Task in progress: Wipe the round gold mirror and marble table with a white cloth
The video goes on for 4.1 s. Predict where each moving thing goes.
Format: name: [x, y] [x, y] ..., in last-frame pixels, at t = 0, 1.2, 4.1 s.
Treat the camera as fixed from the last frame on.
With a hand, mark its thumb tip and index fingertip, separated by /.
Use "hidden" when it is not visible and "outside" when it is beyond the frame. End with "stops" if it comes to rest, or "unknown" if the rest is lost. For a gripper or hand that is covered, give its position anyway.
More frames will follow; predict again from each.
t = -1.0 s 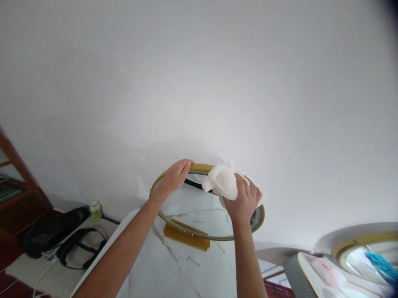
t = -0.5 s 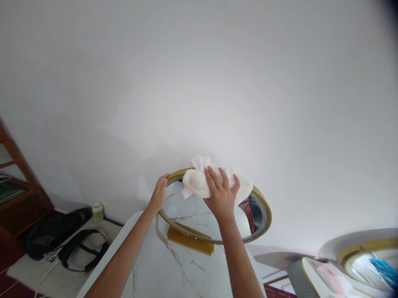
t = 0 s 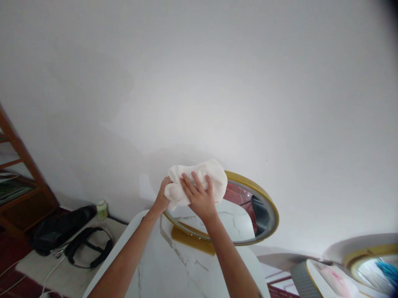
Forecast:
white cloth: [196, 180] [209, 181] [192, 232]
left hand: [175, 184]/[177, 178] [170, 181]/[176, 175] [162, 210]/[164, 205]
right hand: [188, 192]/[181, 181] [201, 192]/[196, 177] [182, 231]/[176, 223]

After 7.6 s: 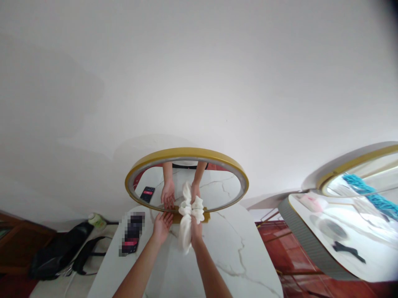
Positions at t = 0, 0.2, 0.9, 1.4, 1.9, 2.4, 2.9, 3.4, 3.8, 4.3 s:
white cloth: [188, 227] [205, 224] [227, 214] [219, 219] [244, 204] [222, 218] [245, 203] [227, 230] [263, 204] [252, 182]
left hand: [163, 213]/[167, 210] [167, 214]/[172, 211] [194, 211]/[200, 209] [194, 211]/[199, 209] [194, 213]/[199, 211] [193, 213]/[199, 211] [195, 214]/[199, 212] [224, 204]/[227, 199] [237, 168]/[243, 159] [236, 168]/[240, 160]
right hand: [193, 215]/[193, 211] [210, 214]/[211, 210] [228, 210]/[232, 202] [224, 215]/[225, 208] [247, 203]/[255, 195] [226, 215]/[228, 207] [250, 201]/[256, 191] [234, 222]/[236, 217] [275, 201]/[279, 198] [246, 183]/[262, 169]

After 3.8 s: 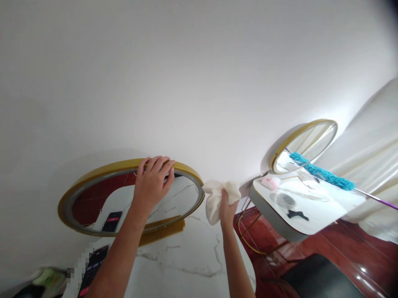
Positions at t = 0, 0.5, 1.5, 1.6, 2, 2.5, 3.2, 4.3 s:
white cloth: [218, 197] [195, 180] [191, 179] [190, 178] [201, 191] [191, 179] [197, 186] [166, 175]
left hand: [173, 171]/[178, 161] [174, 171]/[178, 163] [173, 169]/[178, 164] [173, 168]/[178, 164] [173, 168]/[177, 164] [172, 168]/[177, 163] [122, 173]/[126, 157] [98, 177]/[108, 164]
right hand: [225, 191]/[230, 188] [189, 182]/[203, 166] [188, 187]/[194, 169] [187, 186]/[193, 168] [200, 191]/[209, 178] [187, 187]/[192, 170] [196, 189]/[201, 174] [161, 182]/[166, 164]

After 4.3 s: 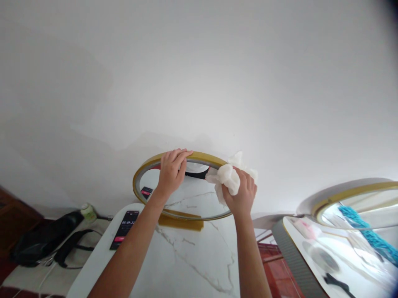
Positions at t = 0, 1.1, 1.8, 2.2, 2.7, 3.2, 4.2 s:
white cloth: [231, 178] [232, 181] [230, 175] [236, 180] [227, 174] [196, 159] [190, 159]
left hand: [186, 159]/[194, 151] [187, 159]/[193, 151] [189, 158]/[194, 151] [178, 159]/[183, 148] [151, 165]/[155, 155] [149, 164]/[153, 155] [145, 166]/[151, 156]
right hand: [224, 182]/[234, 168] [228, 184]/[239, 173] [225, 180]/[233, 167] [231, 183]/[240, 172] [222, 180]/[231, 167] [184, 172]/[177, 154] [176, 171]/[173, 154]

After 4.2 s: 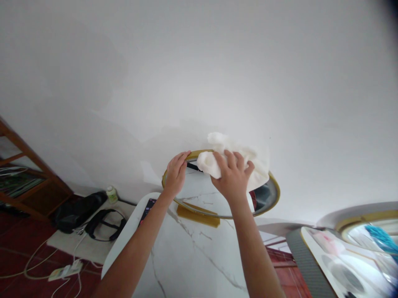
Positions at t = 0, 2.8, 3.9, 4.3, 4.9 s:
white cloth: [233, 161] [188, 191] [205, 201] [221, 186] [225, 192]
right hand: [217, 171]/[215, 153] [180, 201]/[177, 186] [197, 204]/[192, 191] [213, 189]/[214, 175] [217, 196]/[216, 182]

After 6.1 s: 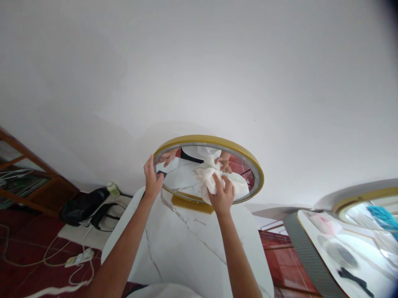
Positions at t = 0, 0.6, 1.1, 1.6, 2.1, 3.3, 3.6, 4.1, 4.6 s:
white cloth: [219, 185] [236, 184] [226, 173] [195, 163] [223, 170] [208, 162] [238, 168] [247, 177] [226, 168]
left hand: [162, 174]/[152, 156] [168, 159]/[163, 140] [183, 153]/[191, 136] [183, 147]/[190, 136] [186, 146]/[191, 136] [186, 146]/[191, 136] [187, 145]/[191, 135] [175, 148]/[179, 136] [148, 165]/[154, 159]
right hand: [213, 185]/[215, 174] [239, 185]/[260, 183] [223, 174]/[245, 167] [182, 167]/[189, 153] [216, 172]/[228, 163] [202, 165]/[212, 152] [233, 169]/[249, 163] [242, 176]/[264, 173] [217, 170]/[235, 163]

